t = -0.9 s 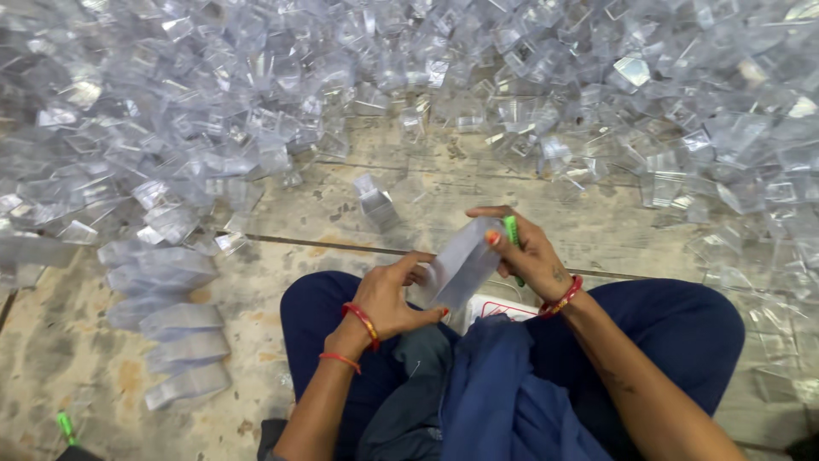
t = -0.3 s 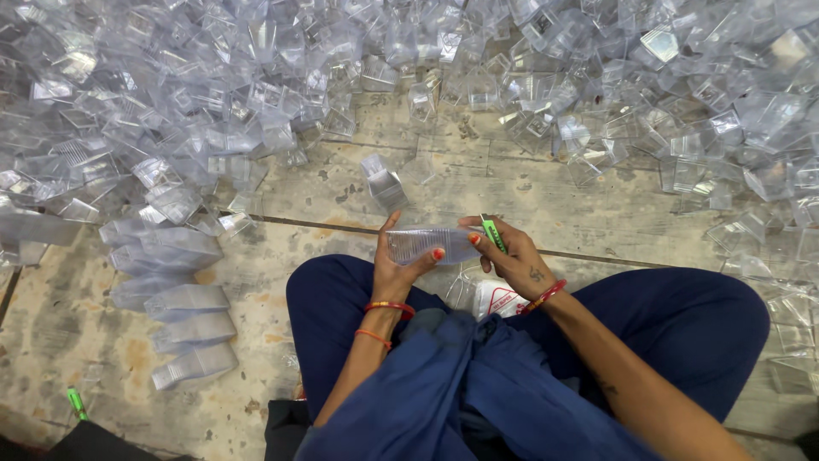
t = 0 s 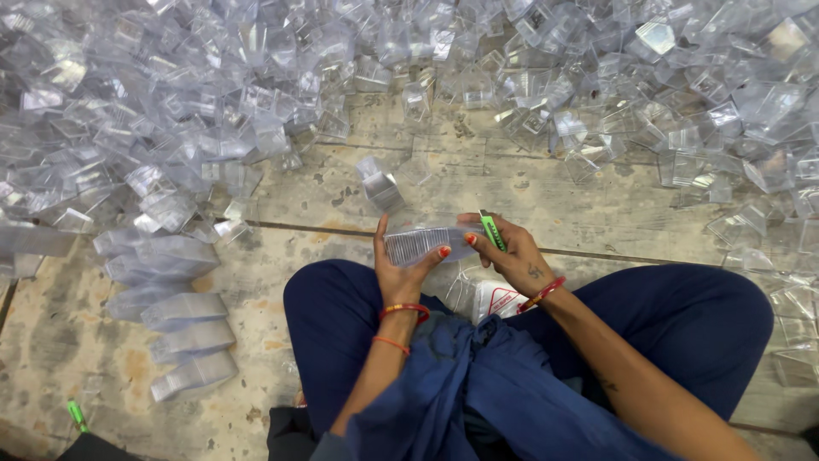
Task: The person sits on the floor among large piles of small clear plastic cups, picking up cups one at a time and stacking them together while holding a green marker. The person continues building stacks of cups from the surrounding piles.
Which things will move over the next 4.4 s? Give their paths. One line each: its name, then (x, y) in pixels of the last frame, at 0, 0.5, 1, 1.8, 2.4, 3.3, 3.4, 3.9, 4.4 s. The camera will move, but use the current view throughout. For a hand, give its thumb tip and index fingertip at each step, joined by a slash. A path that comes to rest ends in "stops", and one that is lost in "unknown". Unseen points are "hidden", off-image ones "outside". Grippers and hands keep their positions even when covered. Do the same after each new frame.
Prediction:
green marker: (493, 233) (484, 240) (505, 224) (477, 240) (480, 236) (478, 233) (481, 232) (499, 223) (479, 232)
small clear plastic cup: hidden hidden (476, 221) (508, 201) stops
small clear plastic cup: hidden hidden hidden hidden hidden hidden hidden (481, 229) (491, 207)
left hand: (445, 253)/(389, 216) (435, 254)/(388, 227) (431, 248)/(387, 228) (441, 255)/(397, 228) (447, 258)/(404, 232) (439, 253)/(403, 233) (441, 253)/(404, 233) (436, 253)/(400, 235) (444, 257)/(411, 236)
right hand: (472, 237)/(461, 222) (465, 240)/(454, 227) (498, 234)/(503, 213) (448, 252)/(450, 234) (456, 249)/(454, 238) (453, 247)/(459, 230) (452, 245)/(457, 230) (472, 239)/(484, 221) (451, 247)/(453, 230)

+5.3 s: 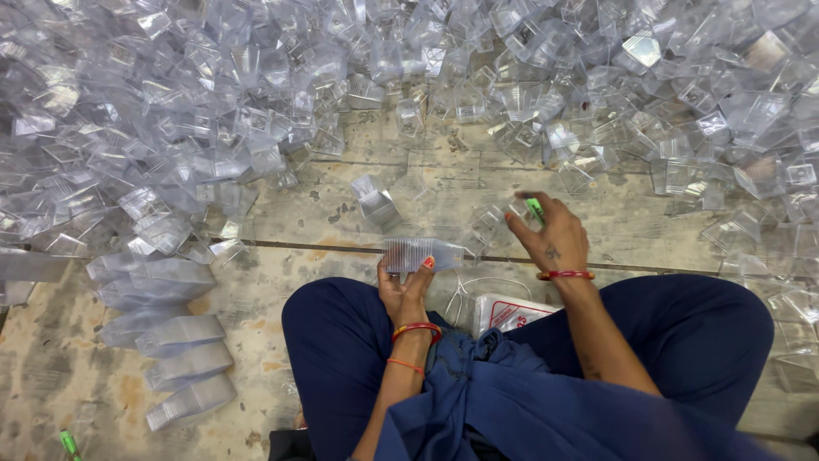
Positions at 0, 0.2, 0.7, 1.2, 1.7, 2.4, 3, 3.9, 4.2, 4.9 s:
stack of clear plastic cups: (424, 255) (429, 254) (432, 257) (428, 254) (430, 256) (418, 252) (424, 255) (403, 264) (441, 286) (436, 269)
green marker: (534, 209) (518, 219) (484, 244) (557, 221) (494, 242) (554, 209) (494, 246) (490, 243) (517, 229) (504, 230)
left hand: (429, 264)/(399, 248) (435, 264)/(405, 248) (441, 267)/(410, 246) (434, 263)/(407, 247) (437, 265)/(412, 248) (418, 261)/(398, 248) (423, 262)/(403, 253) (382, 255)/(404, 243) (427, 258)/(447, 250) (418, 236)/(444, 235)
right hand: (508, 220)/(520, 197) (499, 233)/(510, 211) (459, 257)/(457, 244) (536, 239)/(553, 210) (465, 263)/(460, 245) (521, 211)/(519, 200) (470, 251)/(468, 240) (468, 245)/(472, 248) (493, 228)/(483, 224) (484, 230)/(478, 214)

